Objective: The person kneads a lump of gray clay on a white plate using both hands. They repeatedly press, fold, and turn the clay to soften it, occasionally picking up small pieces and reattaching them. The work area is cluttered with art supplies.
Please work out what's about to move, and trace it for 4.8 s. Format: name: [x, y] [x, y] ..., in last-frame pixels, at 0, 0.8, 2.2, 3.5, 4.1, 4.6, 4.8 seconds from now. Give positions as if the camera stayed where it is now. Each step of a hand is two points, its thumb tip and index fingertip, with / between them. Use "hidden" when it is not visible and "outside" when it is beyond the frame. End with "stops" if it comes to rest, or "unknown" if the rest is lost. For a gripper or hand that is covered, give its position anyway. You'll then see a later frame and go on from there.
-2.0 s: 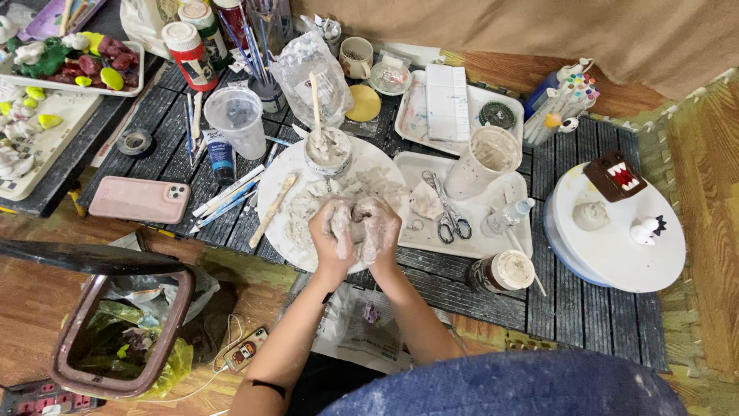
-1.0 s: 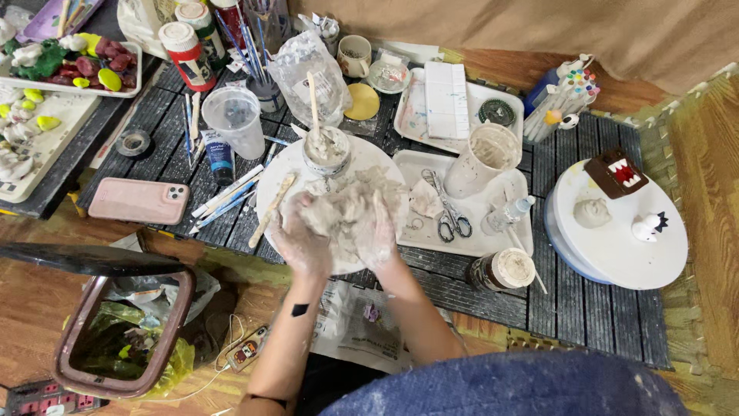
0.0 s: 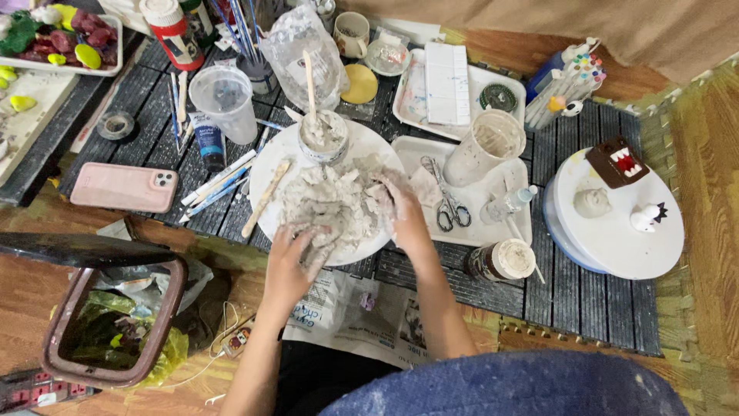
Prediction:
large lump of gray clay: [331, 206] [328, 204] [344, 199] [347, 204] [363, 200] stops
small piece of gray clay: hidden [378, 202] [364, 229] [404, 187] [444, 208] [429, 214] [428, 215]
left hand: [325, 252]/[318, 231] [323, 252]/[328, 220] [364, 236]/[354, 222] [298, 224]/[286, 199] [357, 207]/[329, 175] [351, 197]/[338, 177] [347, 208]/[327, 173]
right hand: [379, 194]/[381, 170] [374, 201]/[379, 180] [363, 226]/[360, 206] [423, 182]/[417, 170] [437, 218]/[451, 195] [427, 228]/[436, 201] [419, 201]/[427, 180]

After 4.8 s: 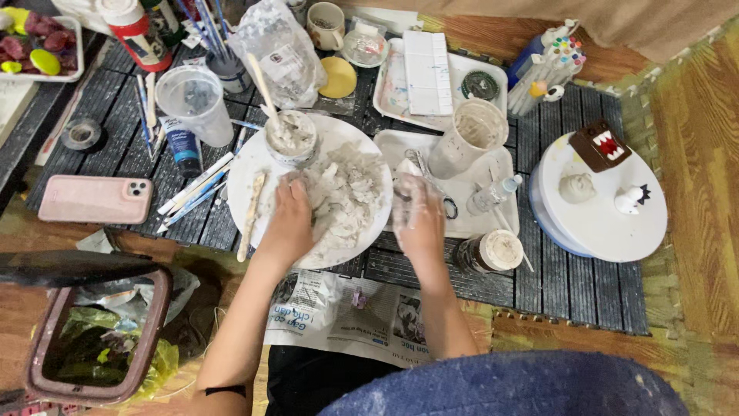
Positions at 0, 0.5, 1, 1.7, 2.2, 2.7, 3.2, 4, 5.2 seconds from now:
large lump of gray clay: [341, 199] [298, 214] [293, 216] [325, 209] [323, 207] [323, 202] [331, 215] [326, 212] [326, 210]
left hand: [326, 211]/[302, 177] [297, 246]/[266, 210] [304, 239]/[267, 209] [319, 237]/[301, 206] [327, 248]/[310, 217] [330, 247]/[306, 214] [320, 228]/[315, 195] [326, 216]/[312, 193] [320, 218]/[300, 185]
right hand: [399, 199]/[407, 177] [296, 195]/[298, 166] [279, 197]/[292, 172] [331, 269]/[329, 258] [351, 185]/[355, 160] [350, 173]/[354, 164] [342, 220]/[339, 188] [335, 203]/[333, 193] [333, 211]/[350, 169]

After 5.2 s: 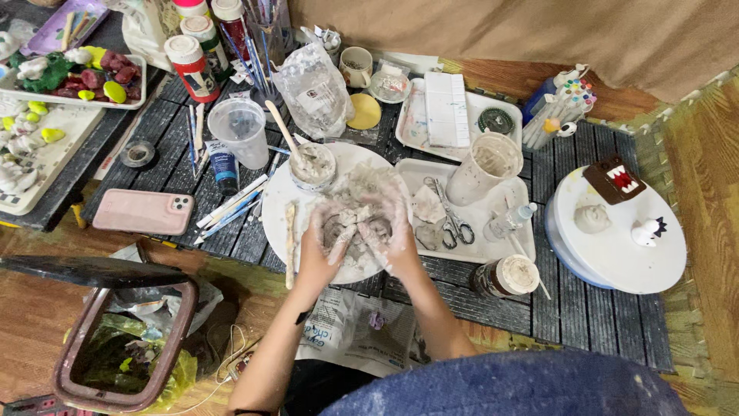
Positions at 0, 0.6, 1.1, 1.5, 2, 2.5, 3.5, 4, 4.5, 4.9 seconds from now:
left hand: [349, 235]/[333, 204] [346, 244]/[348, 216] [347, 239]/[350, 217] [340, 238]/[344, 219] [352, 241]/[345, 223] [331, 234]/[325, 210] [351, 240]/[352, 219] [313, 244]/[314, 227] [330, 257]/[328, 233] [329, 245]/[323, 229]
right hand: [362, 228]/[380, 190] [366, 234]/[372, 201] [361, 225]/[357, 209] [368, 224]/[357, 210] [367, 213]/[359, 216] [368, 225]/[369, 201] [373, 228]/[371, 212] [376, 220]/[371, 195] [364, 232]/[364, 206] [366, 230]/[367, 199]

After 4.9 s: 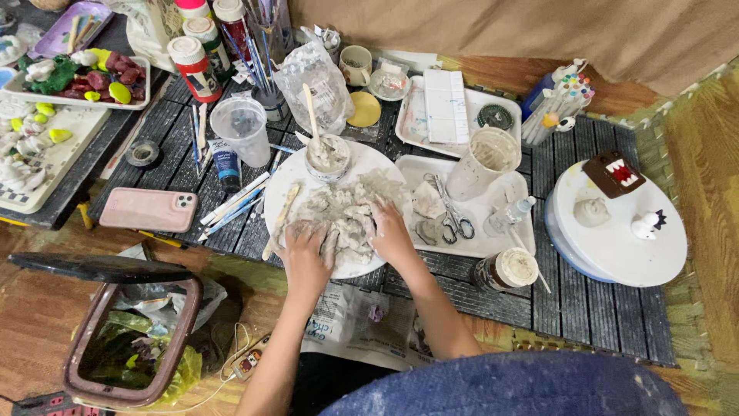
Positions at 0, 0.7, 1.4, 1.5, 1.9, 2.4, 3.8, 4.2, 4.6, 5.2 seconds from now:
large lump of gray clay: [344, 222] [311, 230] [340, 224] [338, 225] [336, 225] [329, 227] [353, 218] [360, 226] stops
left hand: [331, 244]/[325, 228] [288, 236]/[282, 214] [308, 236]/[294, 213] [309, 237]/[298, 214] [316, 240]/[298, 220] [309, 242]/[293, 220] [340, 235]/[328, 210] [354, 224]/[353, 198] [356, 225]/[353, 197] [361, 222]/[360, 198]
right hand: [368, 229]/[368, 198] [333, 253]/[316, 219] [386, 190]/[387, 174] [368, 209]/[364, 206] [359, 212]/[355, 174] [339, 228]/[360, 201] [381, 215]/[387, 186] [377, 222]/[380, 190] [375, 218]/[379, 192] [388, 205]/[382, 191]

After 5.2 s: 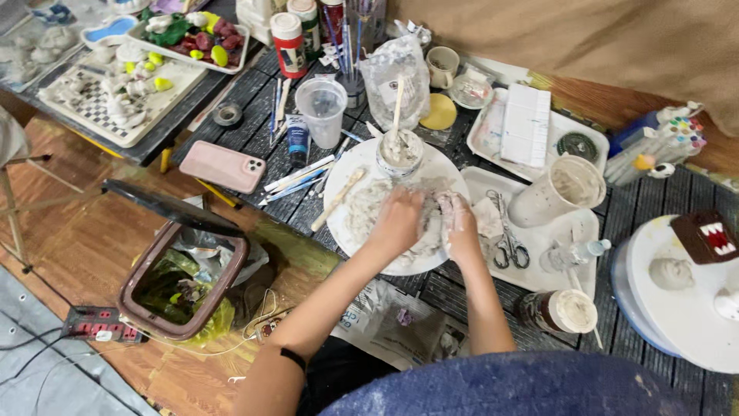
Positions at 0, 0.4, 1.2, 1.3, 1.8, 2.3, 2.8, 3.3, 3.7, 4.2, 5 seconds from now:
large lump of gray clay: [418, 222] [420, 219] [395, 216] [392, 217] [394, 217] [392, 222] [390, 219] [401, 227] stops
left hand: [414, 219]/[418, 195] [415, 219]/[422, 196] [383, 236]/[371, 213] [366, 233]/[353, 217] [395, 258]/[394, 221] [394, 237]/[395, 218] [357, 213]/[350, 187] [400, 239]/[404, 212] [406, 235]/[406, 210] [392, 236]/[394, 215] [393, 227]/[398, 210]
right hand: [445, 207]/[442, 192] [447, 203]/[445, 193] [434, 219]/[445, 196] [439, 215]/[447, 198] [442, 216]/[446, 207] [427, 220]/[428, 211] [418, 228]/[422, 202] [422, 227]/[426, 215] [425, 230]/[428, 215] [414, 231]/[415, 216] [420, 220]/[410, 220]

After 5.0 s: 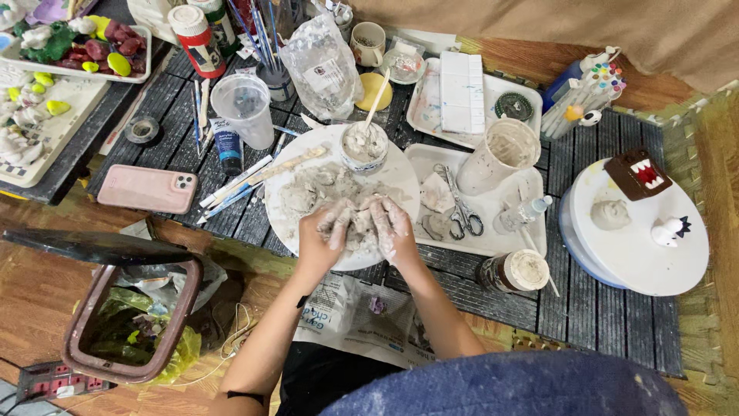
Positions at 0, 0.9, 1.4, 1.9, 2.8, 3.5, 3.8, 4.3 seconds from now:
large lump of gray clay: [356, 220] [351, 221] [348, 218] [344, 218] [355, 215] [351, 205] [347, 206] [341, 212]
left hand: [344, 218]/[347, 200] [346, 230]/[345, 208] [328, 215]/[328, 197] [320, 219]/[324, 193] [367, 254]/[341, 191] [366, 221]/[355, 211] [364, 225]/[356, 216] [299, 211]/[276, 168]
right hand: [372, 205]/[362, 207] [366, 214]/[365, 204] [379, 198]/[368, 190] [375, 211]/[370, 195] [379, 212]/[386, 184] [388, 201]/[384, 188] [380, 208]/[372, 192] [365, 221]/[376, 182]

